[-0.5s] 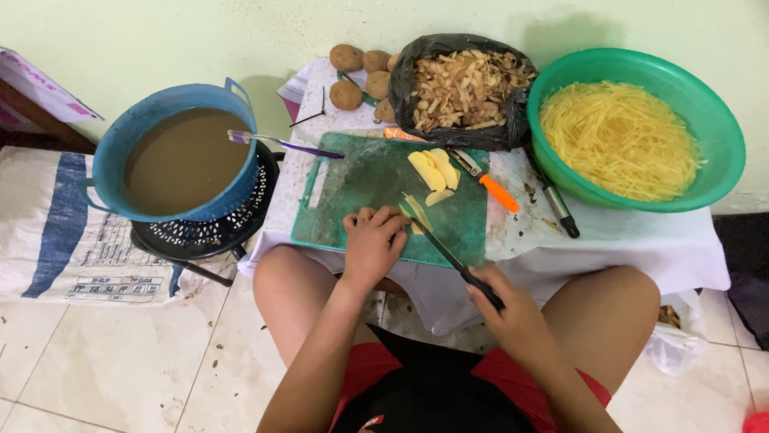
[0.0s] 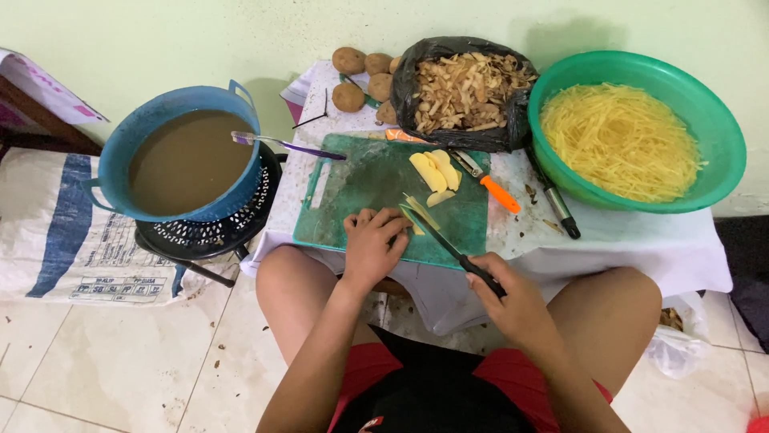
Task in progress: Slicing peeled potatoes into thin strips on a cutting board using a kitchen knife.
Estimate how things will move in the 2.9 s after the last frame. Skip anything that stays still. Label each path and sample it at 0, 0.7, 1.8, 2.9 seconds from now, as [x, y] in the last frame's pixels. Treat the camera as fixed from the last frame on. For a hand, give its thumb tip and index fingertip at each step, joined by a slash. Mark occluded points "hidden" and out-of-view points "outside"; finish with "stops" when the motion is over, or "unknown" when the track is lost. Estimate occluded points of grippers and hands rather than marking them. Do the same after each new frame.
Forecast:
black-handled kitchen knife: [454, 251] [439, 243] [456, 262] [462, 268]
right hand: [477, 274]/[470, 265] [454, 264]/[453, 253] [470, 293]/[469, 278] [475, 297]/[474, 282]

